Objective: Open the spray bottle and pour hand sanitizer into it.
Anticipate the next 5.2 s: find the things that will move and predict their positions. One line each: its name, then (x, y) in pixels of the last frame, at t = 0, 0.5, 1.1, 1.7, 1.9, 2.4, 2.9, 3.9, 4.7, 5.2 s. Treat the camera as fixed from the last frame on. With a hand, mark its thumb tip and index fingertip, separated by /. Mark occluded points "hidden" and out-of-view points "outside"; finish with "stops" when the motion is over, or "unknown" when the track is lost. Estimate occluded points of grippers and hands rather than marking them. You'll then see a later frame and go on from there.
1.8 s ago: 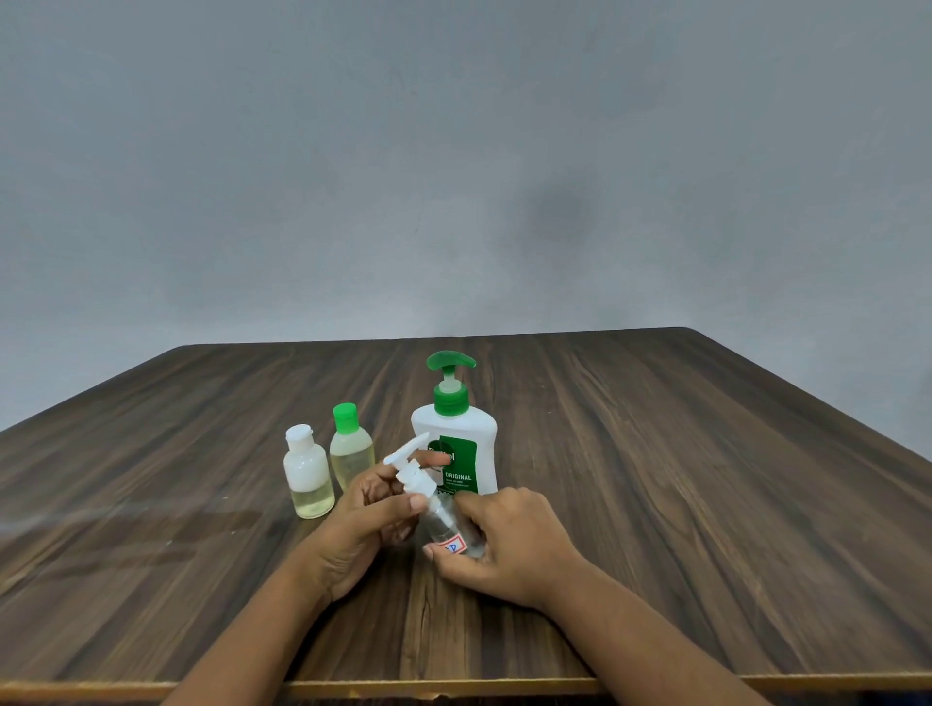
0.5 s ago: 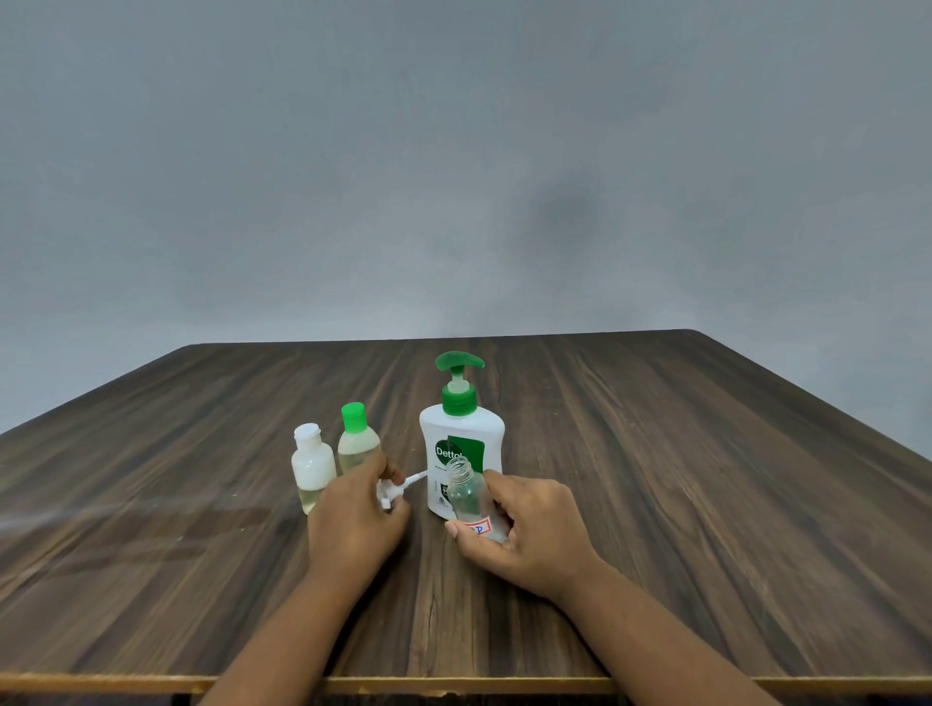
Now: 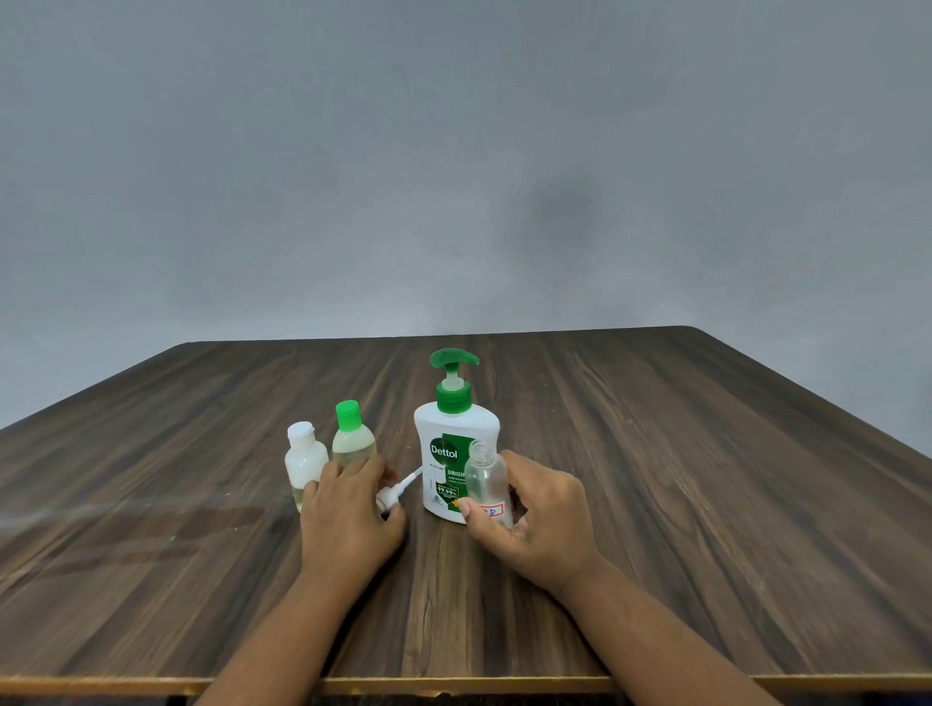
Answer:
small clear bottle with red-bordered label: (488, 486) (521, 449) (535, 424) (522, 407) stops
left hand: (390, 505)/(391, 487) (389, 505)/(386, 484) (459, 391)/(449, 349) (464, 333)/(457, 340) (468, 333)/(459, 344) (466, 343)/(458, 355) (458, 343)/(452, 360) (437, 388)/(458, 362) (458, 340)/(454, 349) (458, 349)/(451, 361)
right hand: (460, 491)/(483, 484) (492, 453)/(525, 453) (523, 443)/(548, 420) (530, 427)/(546, 385) (522, 427)/(540, 382) (534, 429)/(550, 387) (531, 432)/(548, 399) (539, 432)/(549, 395) (542, 428)/(549, 394) (547, 425)/(553, 397)

